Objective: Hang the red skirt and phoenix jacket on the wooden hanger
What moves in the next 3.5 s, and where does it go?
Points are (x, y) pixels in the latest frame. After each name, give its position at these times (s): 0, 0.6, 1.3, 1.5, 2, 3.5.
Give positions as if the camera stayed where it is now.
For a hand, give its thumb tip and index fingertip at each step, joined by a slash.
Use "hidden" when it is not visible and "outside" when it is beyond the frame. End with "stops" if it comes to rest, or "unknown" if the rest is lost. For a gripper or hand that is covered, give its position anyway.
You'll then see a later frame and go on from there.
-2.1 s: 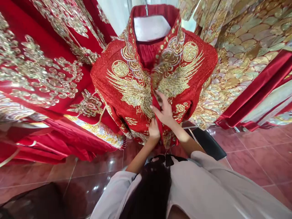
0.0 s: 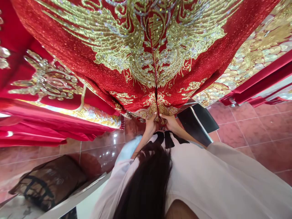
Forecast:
red jacket with gold phoenix embroidery: (155, 52) (155, 50) (155, 47) (155, 49) (156, 46) (149, 56)
left hand: (156, 113)/(153, 109) (158, 113)/(151, 108) (156, 113)/(152, 110) (155, 113)/(152, 111) (157, 114)/(156, 115) (151, 115)/(146, 112)

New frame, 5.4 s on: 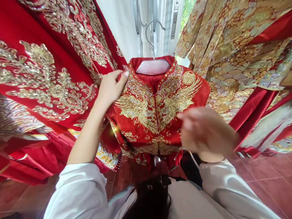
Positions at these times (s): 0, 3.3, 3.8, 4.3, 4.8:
red jacket with gold phoenix embroidery: (155, 109) (225, 129) (210, 158) (199, 177) (198, 172)
red pleated skirt: hidden (143, 116) (143, 108) (146, 105) (150, 107)
left hand: (128, 73)/(125, 83) (103, 112)/(98, 97) (113, 111)/(108, 102) (128, 120)/(123, 112) (153, 111)/(151, 113)
right hand: (191, 147)/(189, 142) (240, 114)/(239, 117) unknown

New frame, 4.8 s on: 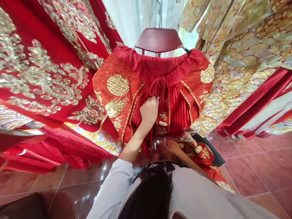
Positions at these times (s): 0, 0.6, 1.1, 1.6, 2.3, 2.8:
red jacket with gold phoenix embroidery: (198, 155) (198, 162) stops
red pleated skirt: (153, 94) (156, 99) (157, 103) (160, 102) (160, 101) (159, 100)
left hand: (157, 99)/(153, 101) (161, 126)/(157, 125) (154, 101)/(157, 99) (154, 107)/(149, 107) (152, 106)/(154, 109) (148, 104)/(147, 104)
right hand: (165, 144)/(167, 144) (170, 87)/(162, 77) (170, 98)/(171, 97) (158, 139)/(164, 138) (158, 106)/(157, 108) (173, 122)/(173, 125)

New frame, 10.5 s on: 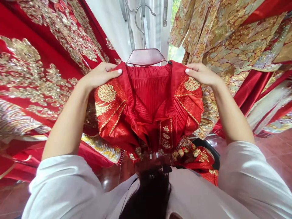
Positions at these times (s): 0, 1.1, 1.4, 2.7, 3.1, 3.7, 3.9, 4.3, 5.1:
red pleated skirt: (150, 109) (149, 108) (149, 108) (150, 109) (157, 106) (160, 105) (152, 109) (147, 109) (151, 109)
right hand: (183, 71)/(183, 77) (187, 85)/(188, 80) (174, 65)/(174, 69) (170, 87)/(174, 84) (184, 77)/(191, 78) (201, 63)/(195, 54) (177, 97)/(180, 90) (178, 89)/(181, 91) (183, 78)/(182, 70)

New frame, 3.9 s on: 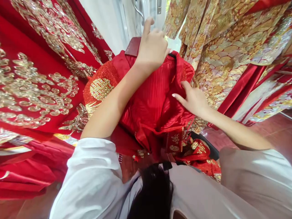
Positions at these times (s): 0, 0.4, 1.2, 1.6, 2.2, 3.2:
red pleated skirt: (153, 106) (147, 106) (153, 107) (151, 106) (153, 104) (150, 94)
left hand: (174, 49)/(162, 49) (176, 48)/(162, 49) (117, 71)/(110, 71) unknown
right hand: (180, 93)/(182, 86) (179, 84)/(181, 87) (185, 72)/(183, 64) (181, 56)/(187, 65) (194, 84)/(192, 82) (165, 112)/(171, 118)

